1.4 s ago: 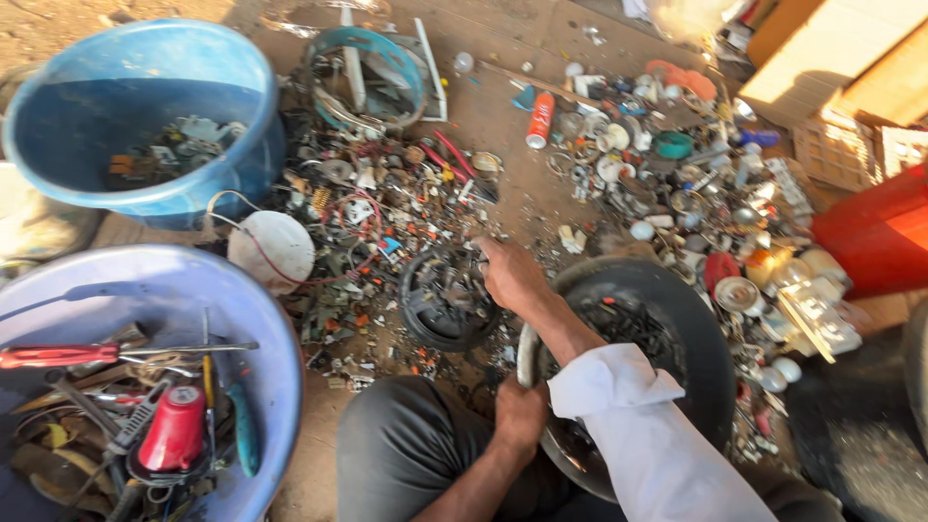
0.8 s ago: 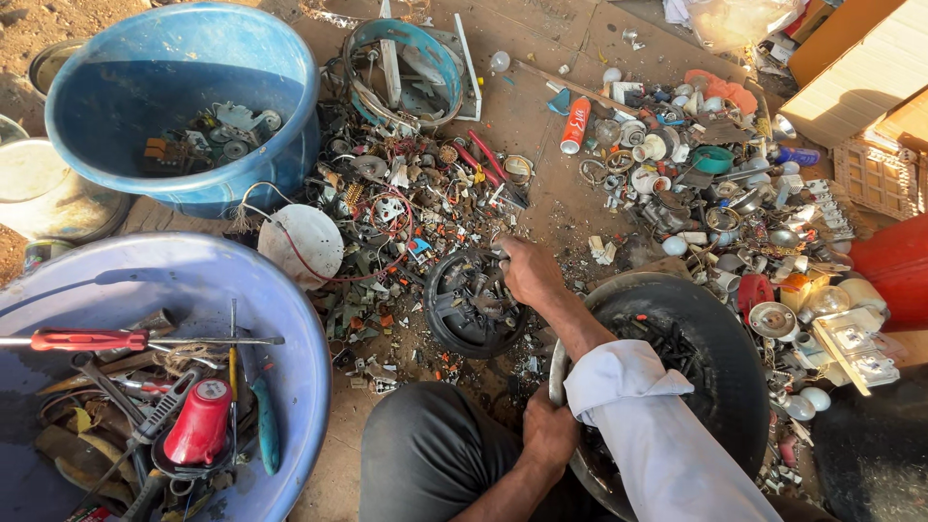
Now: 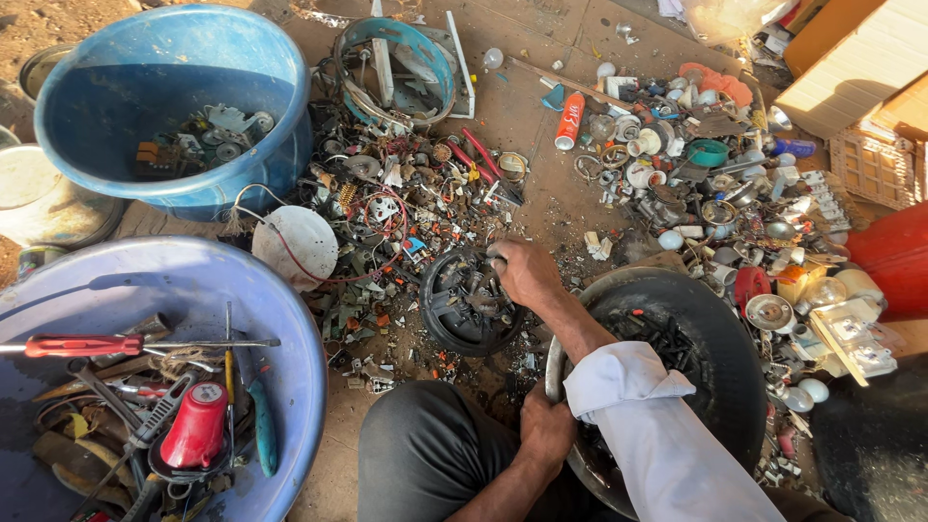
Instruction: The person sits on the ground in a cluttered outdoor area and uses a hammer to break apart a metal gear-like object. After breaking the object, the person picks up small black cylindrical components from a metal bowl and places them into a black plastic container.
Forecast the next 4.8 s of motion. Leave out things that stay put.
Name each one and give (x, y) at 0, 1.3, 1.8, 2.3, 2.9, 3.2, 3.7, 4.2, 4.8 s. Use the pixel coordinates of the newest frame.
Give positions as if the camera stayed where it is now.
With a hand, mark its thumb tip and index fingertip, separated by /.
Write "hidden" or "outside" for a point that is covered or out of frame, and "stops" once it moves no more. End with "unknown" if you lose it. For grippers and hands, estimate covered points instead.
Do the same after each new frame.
small dark round magnet: (496, 260) (695, 421) (674, 392) (498, 253) (489, 261) (491, 255) (668, 374) (659, 433) (649, 391)
left hand: (580, 392)/(570, 381) (567, 399)/(564, 388) (560, 395)/(557, 390) (563, 397)/(564, 389) (573, 396)/(569, 382) stops
right hand: (493, 262)/(492, 255) (690, 417)/(687, 401) (660, 399)/(654, 380) (489, 264)/(491, 249) (492, 267)/(486, 254) (492, 260)/(486, 249) (648, 371)/(653, 363) (650, 438)/(649, 426) (632, 385)/(627, 383)

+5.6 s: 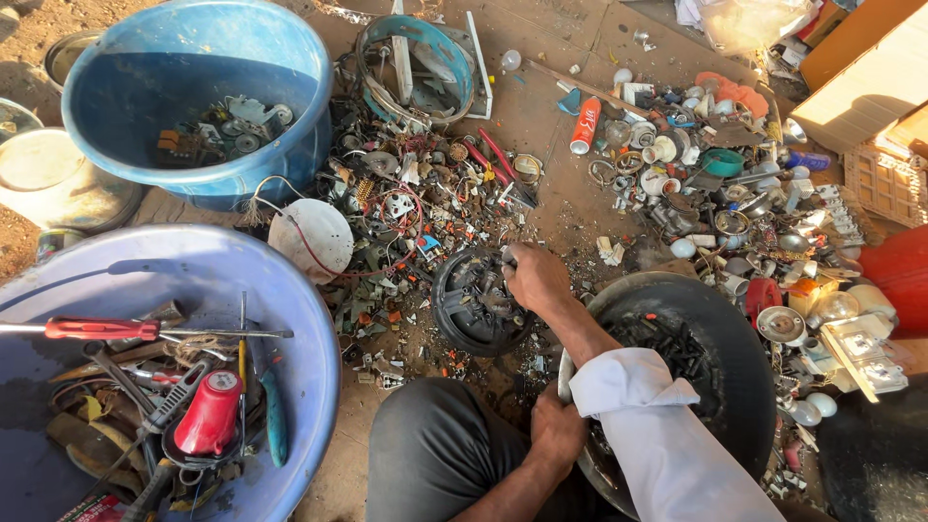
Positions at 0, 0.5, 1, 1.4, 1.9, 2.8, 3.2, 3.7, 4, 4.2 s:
round dark metal bowl: (668, 391) (664, 399) (667, 396) (668, 393) (665, 395) (650, 376) (653, 372) (662, 380) (669, 384) (671, 387)
small dark round magnet: (509, 257) (628, 310) (626, 428) (709, 423) (667, 403) outside outside outside (726, 479) (698, 465)
left hand: (589, 392)/(580, 386) (585, 406)/(579, 408) (583, 404)/(576, 392) (583, 401)/(577, 392) (581, 399)/(575, 389) (579, 394)/(577, 380) (572, 393)/(574, 385) (580, 398)/(582, 387) stops
right hand: (506, 269)/(509, 259) (613, 317)/(619, 302) (623, 450)/(623, 429) (687, 431)/(680, 415) (670, 402)/(665, 388) outside outside outside/(795, 515) (778, 492)/(736, 457) (716, 483)/(704, 449)

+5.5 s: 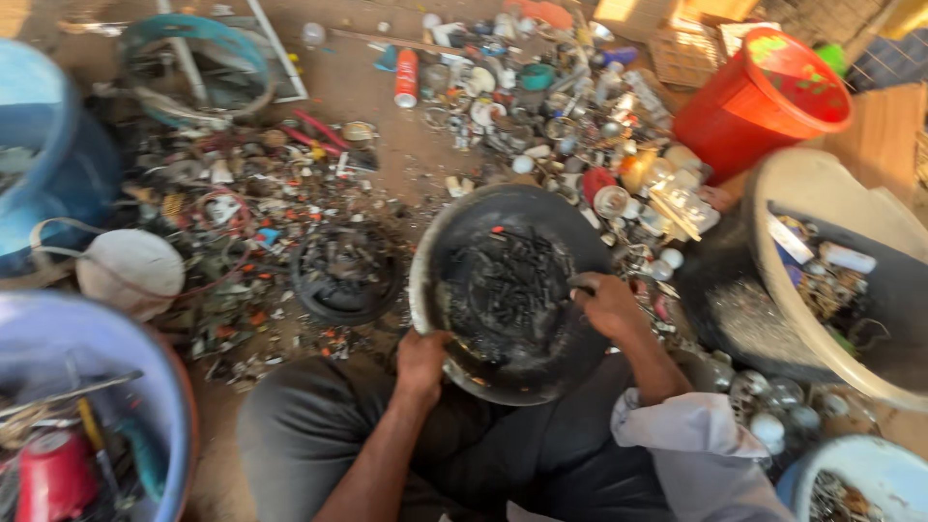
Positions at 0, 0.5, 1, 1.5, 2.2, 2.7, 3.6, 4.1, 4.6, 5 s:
small dark round magnet: (583, 286) (575, 288) (565, 285) (575, 286) (578, 286) (573, 268) (553, 255) (548, 251) (520, 267) (384, 242)
right hand: (568, 292)/(567, 280) (565, 295)/(564, 283) (555, 296)/(555, 279) (561, 292)/(564, 274) (575, 287)/(569, 276) (566, 269)/(573, 265) (551, 264)/(550, 243) (548, 262)/(542, 248) (507, 264)/(512, 256) (375, 239)/(377, 228)

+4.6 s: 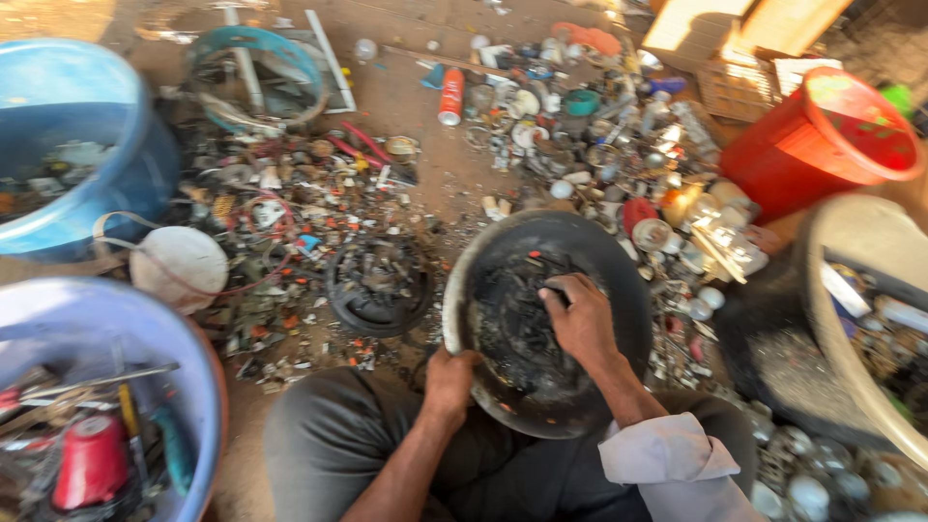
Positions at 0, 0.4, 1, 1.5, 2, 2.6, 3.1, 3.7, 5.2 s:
small dark round magnet: (555, 296) (422, 261) (601, 304) (564, 329) (581, 288) (571, 293) (630, 287) (568, 302) (411, 246)
right hand: (542, 291)/(547, 283) (414, 258)/(415, 247) (589, 303)/(588, 290) (582, 333)/(563, 316) (582, 298)/(572, 286) (565, 294)/(567, 284) (637, 278)/(631, 271) (559, 304)/(560, 298) (421, 258)/(413, 252)

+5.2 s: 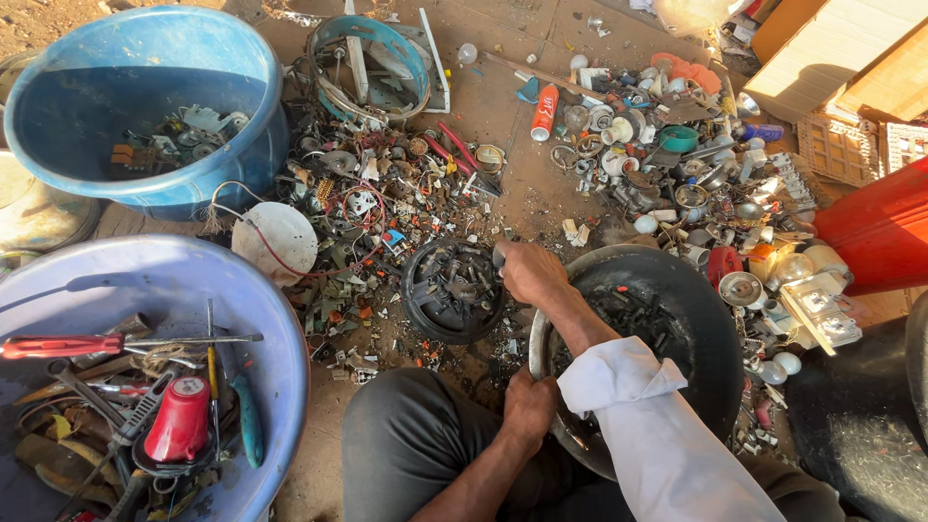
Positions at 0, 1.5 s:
small dark round magnet: (500, 257) (675, 313)
right hand: (508, 270)/(501, 263) (674, 311)/(671, 301)

